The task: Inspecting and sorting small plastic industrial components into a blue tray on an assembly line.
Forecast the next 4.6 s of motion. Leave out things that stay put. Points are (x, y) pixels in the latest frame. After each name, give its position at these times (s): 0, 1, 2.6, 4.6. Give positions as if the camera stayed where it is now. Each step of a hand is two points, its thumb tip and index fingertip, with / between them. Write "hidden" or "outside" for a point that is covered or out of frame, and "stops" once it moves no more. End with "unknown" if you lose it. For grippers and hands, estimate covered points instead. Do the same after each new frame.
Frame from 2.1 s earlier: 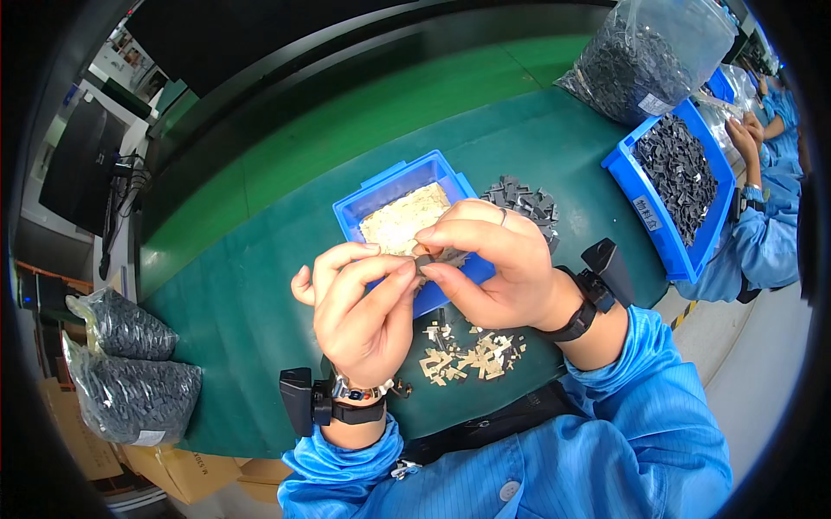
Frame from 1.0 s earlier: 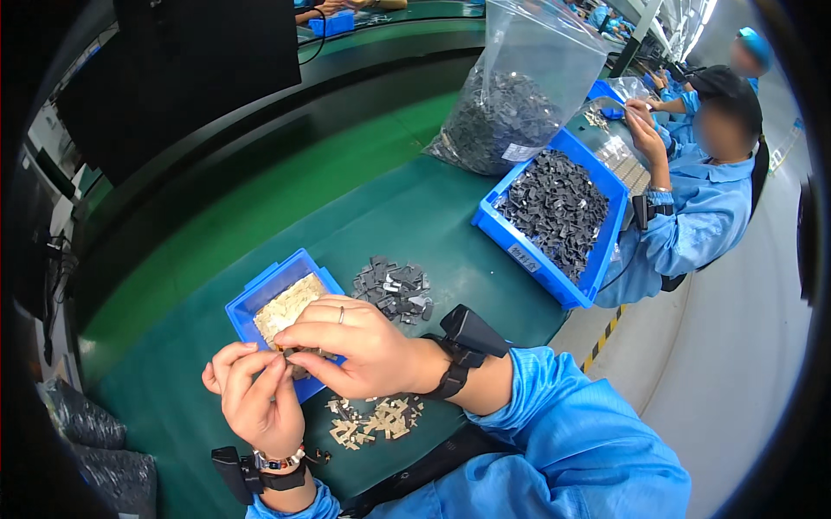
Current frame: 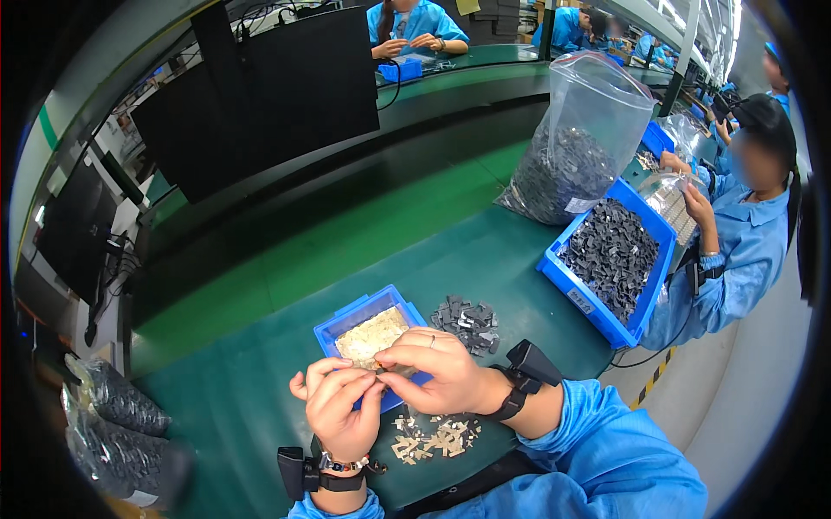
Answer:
dark gray plastic piece: (378, 372) (363, 373) (359, 375) (369, 372)

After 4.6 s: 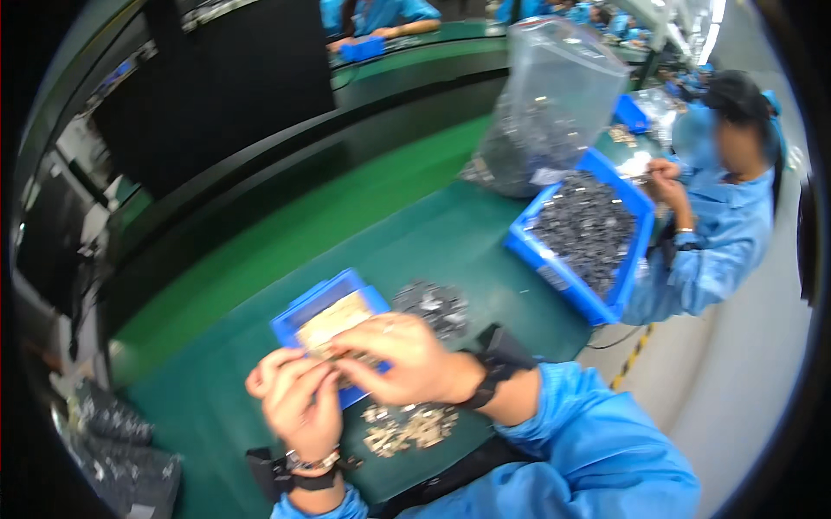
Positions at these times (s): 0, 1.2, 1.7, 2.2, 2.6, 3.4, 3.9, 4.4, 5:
dark gray plastic piece: (332, 363) (347, 354) (346, 356) (347, 356) (356, 374) (369, 412) hidden hidden hidden
left hand: (333, 373)/(327, 370) (341, 362)/(341, 359) unknown
right hand: (340, 365)/(336, 345) (355, 353)/(355, 351) (355, 353)/(354, 350) (355, 356)/(354, 351) (359, 365)/(358, 338) (377, 430)/(355, 412) (523, 277)/(522, 263) (449, 415)/(440, 408) (431, 413)/(429, 413)

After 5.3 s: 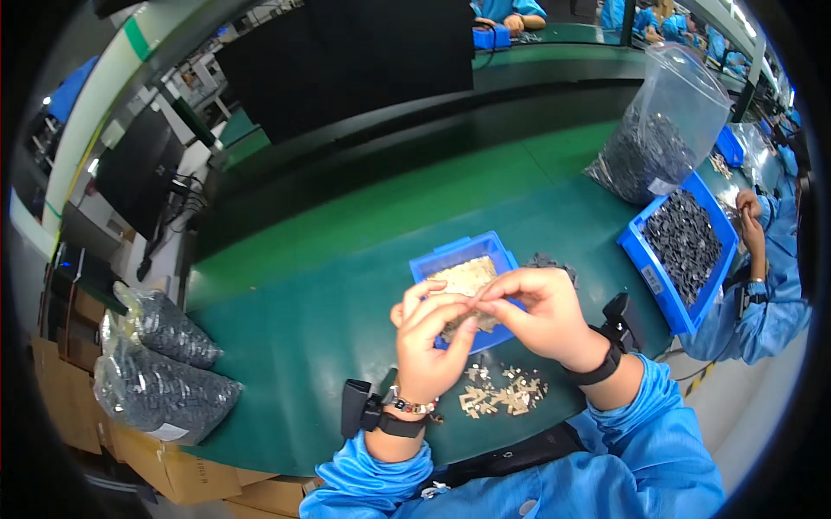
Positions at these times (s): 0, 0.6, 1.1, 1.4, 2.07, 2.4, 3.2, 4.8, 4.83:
left hand: (469, 318)/(466, 307) (462, 310)/(462, 310) (460, 312)/(459, 309) (459, 309)/(457, 309) (453, 308)/(455, 309) (455, 308)/(453, 308) (461, 312)/(463, 311) (457, 320)/(460, 308) (457, 321)/(459, 309)

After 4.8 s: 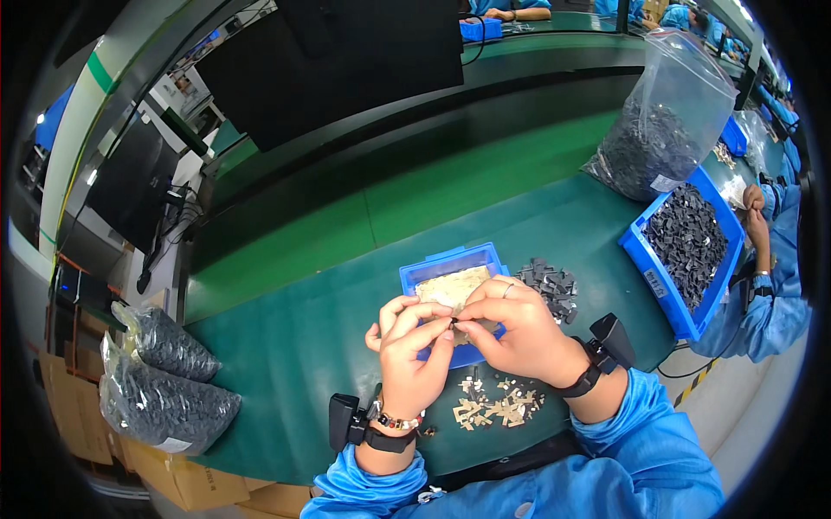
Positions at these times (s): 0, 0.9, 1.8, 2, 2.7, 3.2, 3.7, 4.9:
small black adhesive strip: (453, 320) (522, 233) (460, 279) (467, 282) (464, 314) (464, 323) (461, 325) hidden
dark gray plastic piece: hidden (547, 262) (472, 320) (465, 325) (457, 322) (460, 328) (459, 329) hidden
left hand: (447, 334)/(449, 323) (423, 344)/(437, 303) (469, 337)/(464, 320) (464, 336)/(459, 322) (447, 329)/(442, 325) (456, 336)/(447, 328) (456, 337)/(447, 331) (457, 363)/(438, 319)
right hand: (464, 326)/(464, 319) (546, 267)/(530, 237) (469, 333)/(459, 281) (470, 327)/(465, 278) (468, 331)/(465, 307) (471, 331)/(468, 327) (470, 333)/(468, 328) (466, 374)/(450, 355)

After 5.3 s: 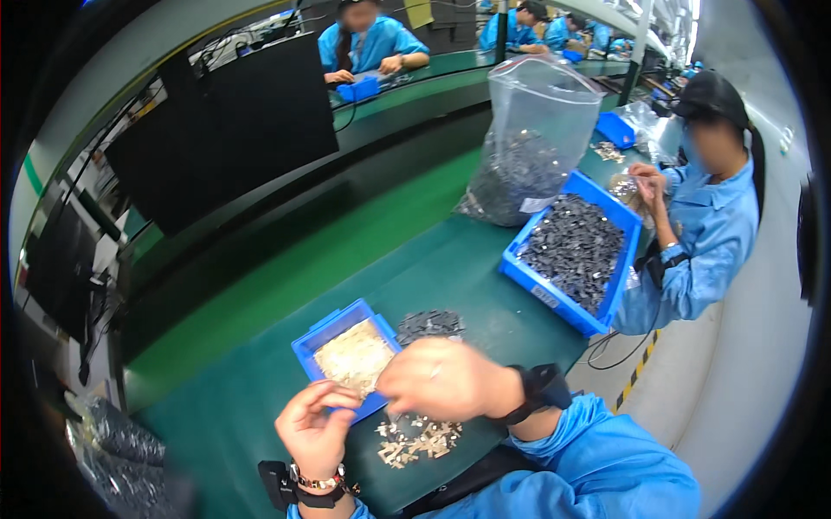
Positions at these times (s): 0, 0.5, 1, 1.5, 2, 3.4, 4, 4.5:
left hand: (350, 409)/(330, 380) (312, 382)/(303, 362) (317, 384)/(308, 365) (320, 377)/(318, 363) (348, 375)/(344, 363) (338, 377)/(337, 376) (354, 383)/(351, 380) (355, 381)/(355, 375)
right hand: (404, 400)/(397, 382) (499, 355)/(491, 342) (429, 421)/(421, 409) (426, 407)/(415, 403) (357, 364)/(345, 363) (375, 359)/(366, 356) (369, 374)/(365, 372) (371, 376)/(364, 374)

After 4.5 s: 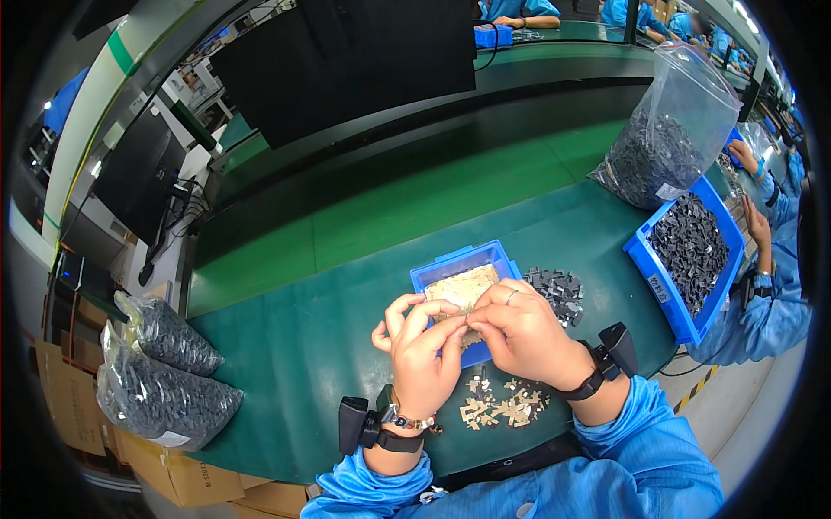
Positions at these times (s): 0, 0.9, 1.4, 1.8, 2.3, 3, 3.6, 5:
small black adhesive strip: (466, 318) (454, 315) (452, 312) (458, 326) (466, 323) (531, 246) (506, 276) (481, 320)
dark gray plastic piece: hidden hidden hidden hidden hidden (545, 277) (502, 316) (471, 329)
left hand: (459, 329)/(462, 322) (451, 325)/(453, 324) (446, 322)/(444, 314) (451, 328)/(457, 330) (466, 333)/(472, 323) (431, 345)/(458, 309) (481, 343)/(476, 324) (453, 333)/(462, 327)
right hand: (480, 327)/(475, 323) (485, 317)/(482, 315) (493, 308)/(485, 305) (482, 338)/(468, 332) (473, 328)/(475, 319) (550, 283)/(537, 249) (524, 312)/(500, 280) (481, 330)/(479, 325)

